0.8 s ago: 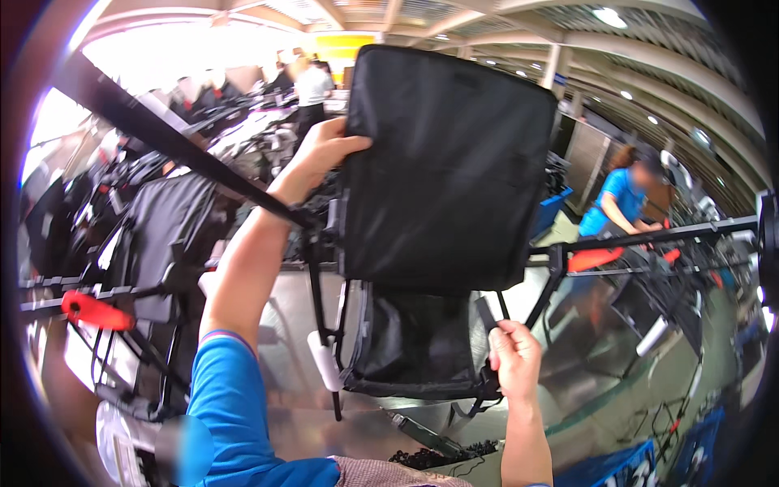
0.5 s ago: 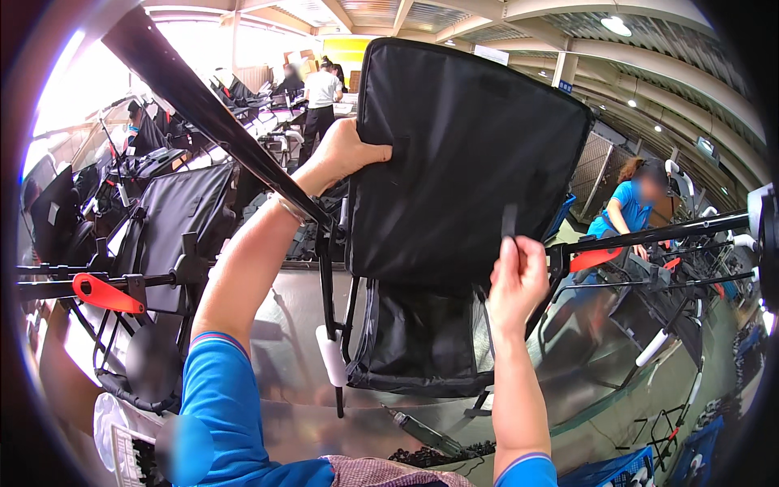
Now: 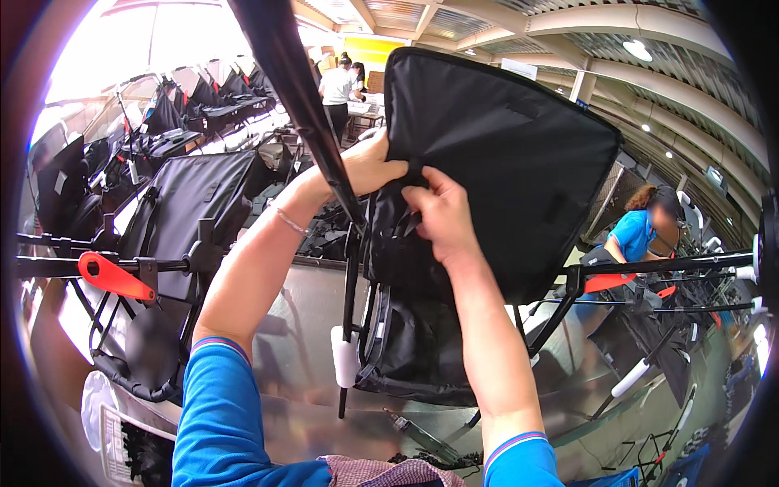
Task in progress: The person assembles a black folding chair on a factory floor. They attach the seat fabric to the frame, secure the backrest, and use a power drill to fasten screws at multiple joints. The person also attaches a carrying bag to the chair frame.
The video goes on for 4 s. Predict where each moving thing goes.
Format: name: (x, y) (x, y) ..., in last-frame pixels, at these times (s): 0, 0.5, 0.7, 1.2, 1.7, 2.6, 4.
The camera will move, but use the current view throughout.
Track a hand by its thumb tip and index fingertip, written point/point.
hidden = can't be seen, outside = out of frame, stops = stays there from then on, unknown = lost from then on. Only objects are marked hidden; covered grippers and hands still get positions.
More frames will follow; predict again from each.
black folding chair frame with fabric seat: (448, 265) (452, 269) (456, 269) (456, 274) (452, 271) (452, 271) (400, 291)
black webbing strap with buckle: (411, 213) (415, 219) (440, 188) (403, 167) (362, 204) (376, 202) hidden
left hand: (414, 168)/(407, 145) (419, 182)/(407, 180) (364, 152)/(351, 156) (283, 223)/(274, 232) (241, 306)/(235, 317) (265, 292)/(260, 303) (323, 356)/(312, 345)
right hand: (417, 192)/(414, 183) (435, 181)/(442, 194) (473, 214)/(476, 213) (497, 196)/(518, 213) (480, 194)/(475, 188) (516, 165)/(518, 159) (529, 297)/(513, 306)

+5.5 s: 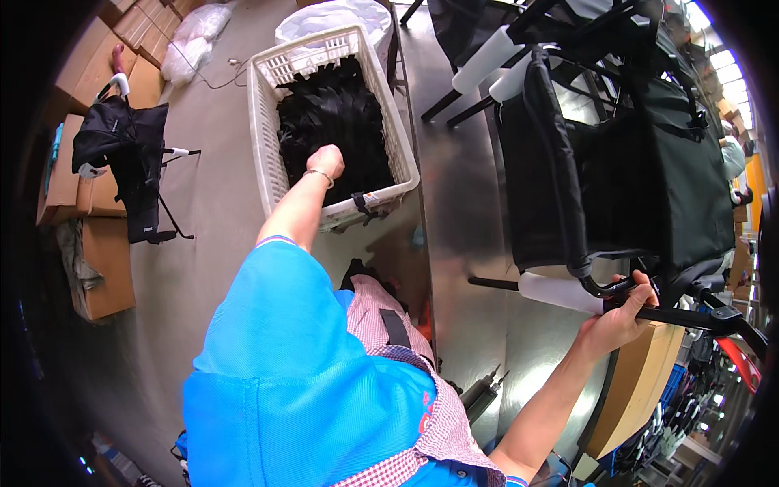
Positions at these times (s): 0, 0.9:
black folding chair frame with fabric seat: (627, 183) (638, 229)
left hand: (338, 164)/(333, 162) (489, 224)/(497, 239)
right hand: (650, 287)/(639, 287) (463, 335)/(509, 291)

